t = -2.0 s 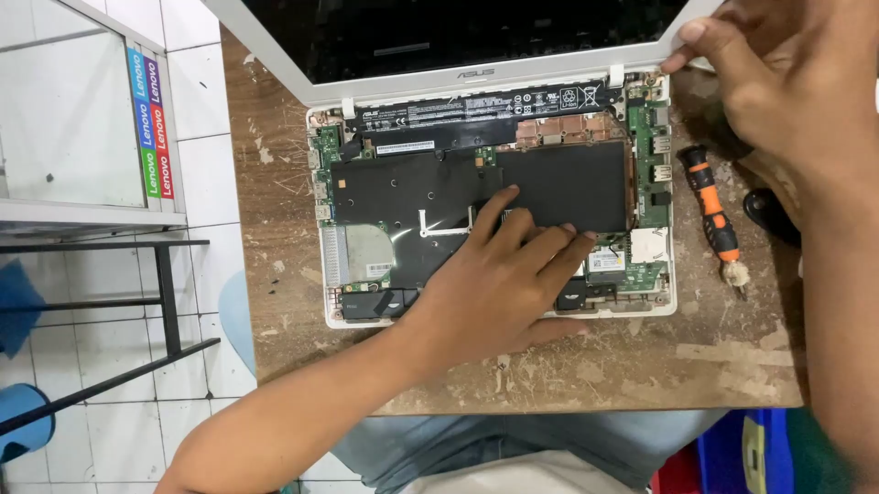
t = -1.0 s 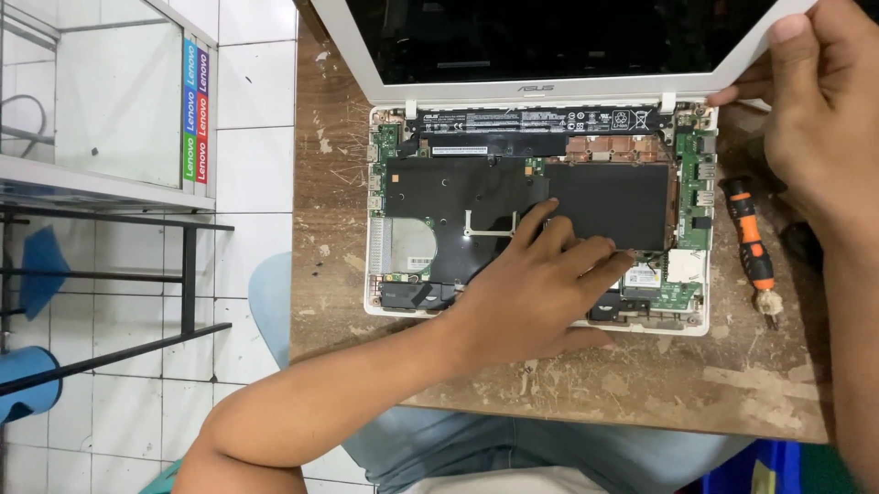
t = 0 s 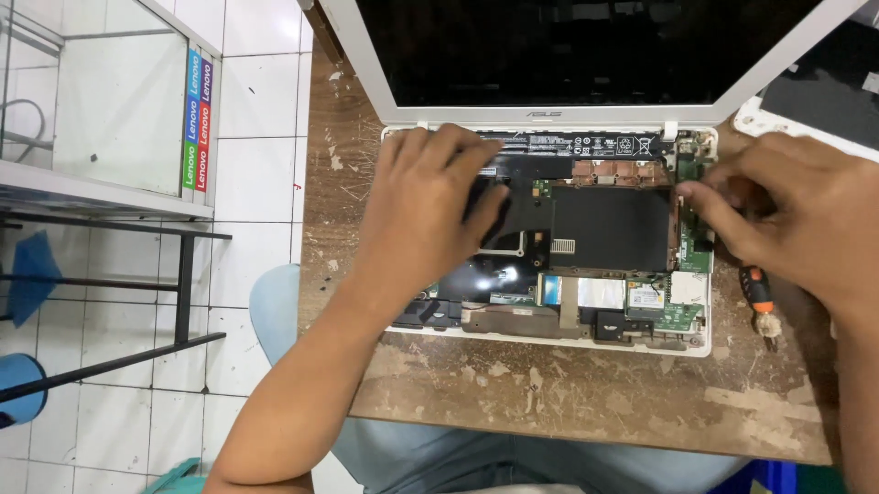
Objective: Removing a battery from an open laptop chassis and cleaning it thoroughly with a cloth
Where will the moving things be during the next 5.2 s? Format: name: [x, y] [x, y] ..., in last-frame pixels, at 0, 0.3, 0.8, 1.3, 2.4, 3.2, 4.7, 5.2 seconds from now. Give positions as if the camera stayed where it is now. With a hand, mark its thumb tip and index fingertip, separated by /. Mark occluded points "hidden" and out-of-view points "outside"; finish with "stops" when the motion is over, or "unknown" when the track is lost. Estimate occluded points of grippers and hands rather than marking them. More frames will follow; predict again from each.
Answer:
orange and black screwdriver: [757, 291] [745, 259] [785, 199] [485, 157] [483, 154] [474, 151] [479, 153] hidden
left hand: [503, 190]/[500, 145] [411, 132]/[424, 121] [300, 86]/[296, 76] [446, 151]/[480, 132] [483, 167]/[512, 144] [490, 167]/[510, 140] [540, 172]/[475, 162] [534, 177]/[475, 163]
right hand: [684, 190]/[712, 194] [731, 250]/[765, 232] [777, 169]/[798, 90] [523, 138]/[517, 81] [509, 151]/[502, 101] [506, 141]/[502, 94] [481, 154]/[542, 128] [495, 159]/[532, 134]

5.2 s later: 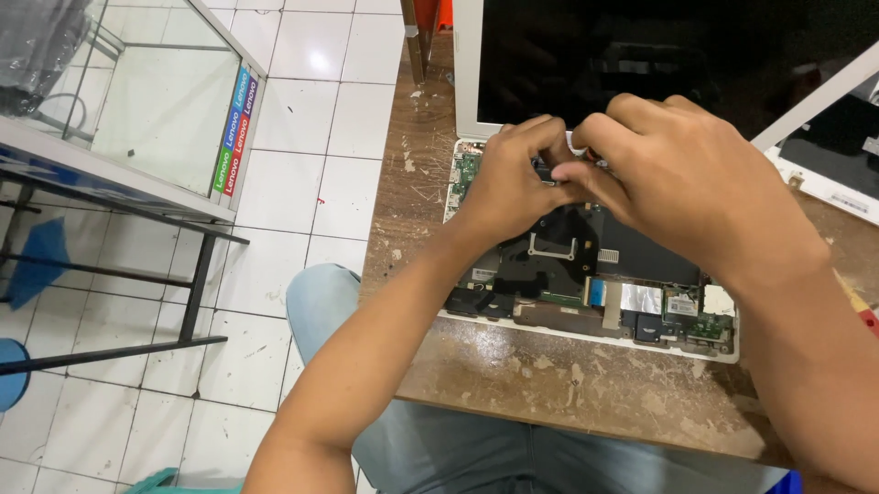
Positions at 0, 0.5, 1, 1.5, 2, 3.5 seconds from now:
left hand: [599, 189]/[552, 171] [606, 186]/[558, 172] [615, 190]/[569, 168] [614, 192]/[558, 171] [603, 196]/[565, 178] [572, 162]/[572, 134]
right hand: [572, 169]/[605, 151] [576, 165]/[610, 147] [585, 161]/[603, 140] [588, 164]/[589, 150] [580, 185]/[592, 167] [614, 166]/[606, 149]

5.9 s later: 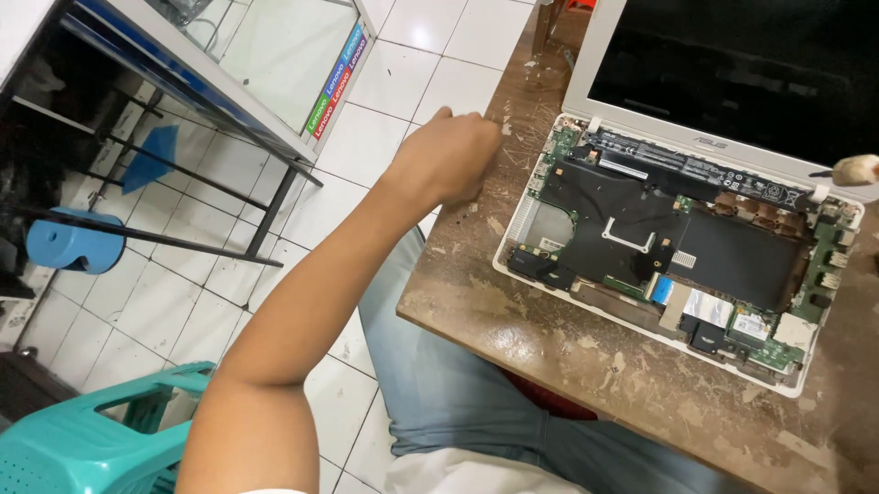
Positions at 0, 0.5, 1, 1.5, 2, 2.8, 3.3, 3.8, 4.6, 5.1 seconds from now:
orange and black screwdriver: hidden hidden [761, 139] [636, 94] [796, 72] [761, 204] [655, 192] [694, 182] [755, 153] [672, 188]
long black laptop battery: [698, 172] [698, 172] [698, 172] [698, 172] [698, 172] [698, 172] [689, 116] [686, 118] [675, 105] [690, 120]
left hand: [471, 170]/[475, 170] [444, 212]/[444, 215] [562, 281]/[560, 239] [570, 314]/[568, 291] [567, 314]/[563, 303] [579, 441]/[576, 476] [639, 351]/[620, 342] [629, 356]/[627, 293] [627, 359]/[624, 289] [625, 343]/[620, 287]

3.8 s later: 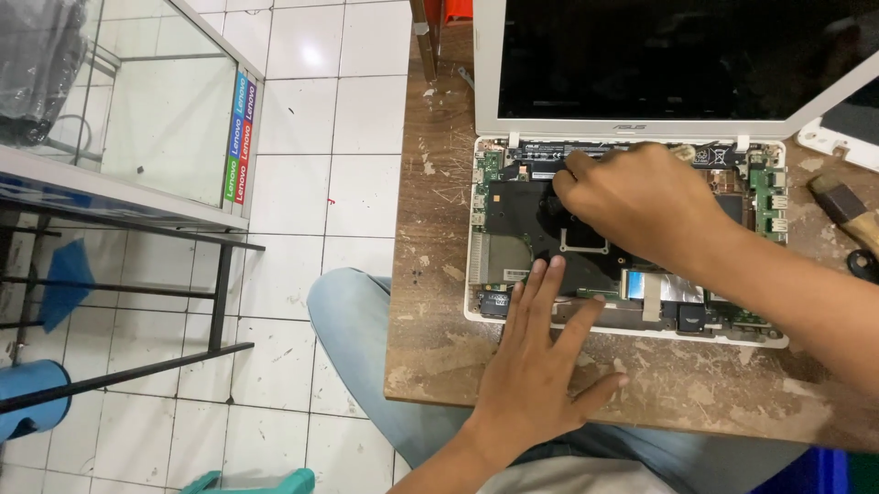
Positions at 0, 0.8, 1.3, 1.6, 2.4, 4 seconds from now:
orange and black screwdriver: [625, 167] [670, 130] [607, 180] [751, 214] [857, 202] outside
long black laptop battery: [604, 154] [601, 156] [605, 156] [673, 182] [708, 259] [664, 254]
left hand: [626, 373]/[602, 306] [626, 381]/[598, 304] [618, 363]/[593, 305] [624, 357]/[589, 290] [713, 201]/[710, 222] [656, 204]/[718, 229]
right hand: [601, 181]/[600, 189] [607, 154]/[599, 138] [604, 167]/[615, 148] [680, 189]/[688, 157] [730, 213]/[732, 199] outside

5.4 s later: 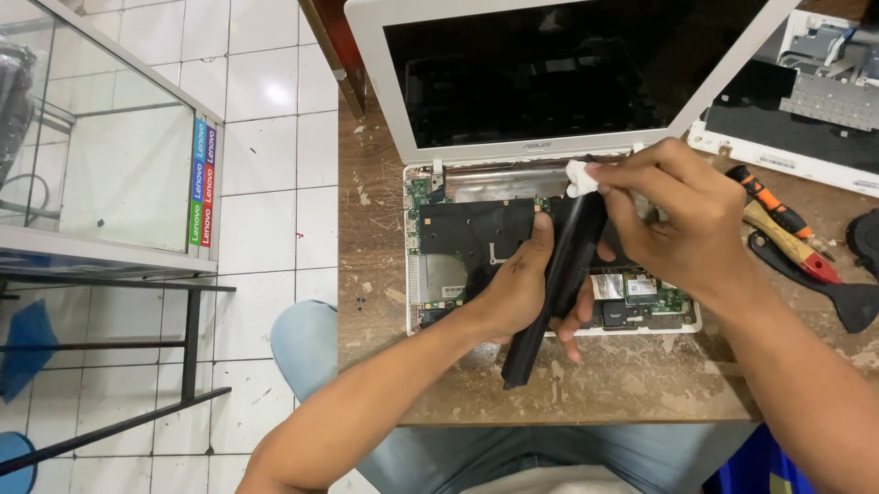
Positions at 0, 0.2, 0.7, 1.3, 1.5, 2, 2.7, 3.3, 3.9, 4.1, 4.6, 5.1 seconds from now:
long black laptop battery: [560, 279] [553, 275] [559, 260] [554, 265] [556, 272] [548, 270] [546, 274] [549, 276] [547, 273] [539, 262] [550, 281] [538, 268]
white cleaning cloth: [582, 178] [568, 197] [602, 148] [608, 199] [609, 200] [579, 223] [570, 235] [575, 245] [572, 245] [544, 294] [622, 216] [551, 282]
left hand: [546, 217]/[615, 260] [543, 219]/[604, 275] [541, 213]/[602, 274] [534, 214]/[600, 253] [538, 220]/[605, 260] [516, 216]/[596, 278] [520, 214]/[581, 290] [530, 217]/[586, 287] [527, 216]/[583, 285] [516, 206]/[600, 230] [537, 220]/[602, 276] [511, 207]/[604, 232]
right hand: [610, 172]/[597, 173] [596, 186]/[587, 189] [636, 155]/[621, 150] [637, 193]/[603, 194] [620, 196]/[610, 196] [602, 221]/[574, 237] [591, 230]/[581, 238] [582, 249]/[583, 252] [573, 253]/[577, 259] [543, 303]/[549, 296] [613, 200]/[609, 210] [549, 294]/[554, 291]

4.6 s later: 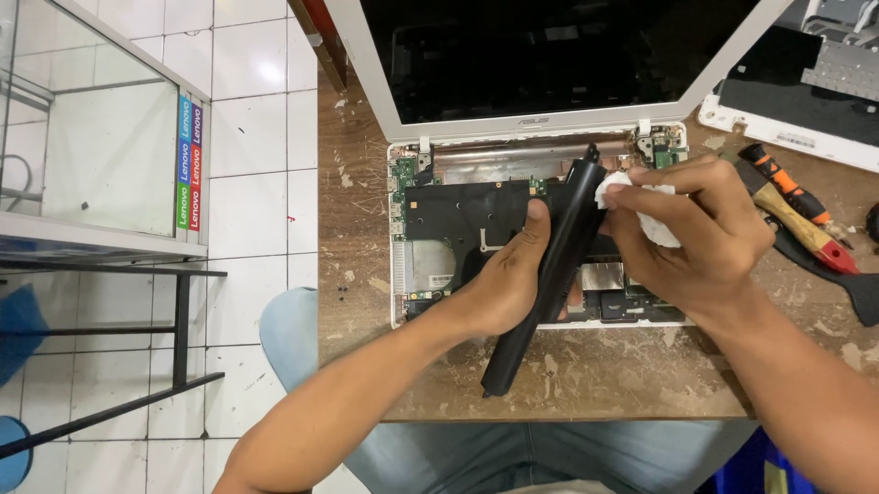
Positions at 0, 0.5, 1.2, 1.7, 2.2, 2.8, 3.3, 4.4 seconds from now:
long black laptop battery: [548, 273] [534, 260] [542, 259] [548, 267] [531, 260] [539, 270] [546, 276] [521, 255]
white cleaning cloth: [632, 202] [549, 275] [568, 238] [564, 250] [539, 297] [558, 251] [556, 265] [539, 294]
left hand: [535, 206]/[605, 267] [505, 191]/[609, 219] [509, 190]/[588, 223] [525, 201]/[589, 210] [496, 187]/[584, 237] [514, 193]/[613, 232] [527, 199]/[619, 256] [484, 179]/[552, 244]
right hand: [620, 184]/[616, 195] [546, 287]/[553, 284] [581, 238]/[568, 249] [567, 249]/[563, 249] [538, 308]/[538, 296] [556, 260]/[559, 254] [564, 268]/[553, 266] [537, 306]/[539, 297]

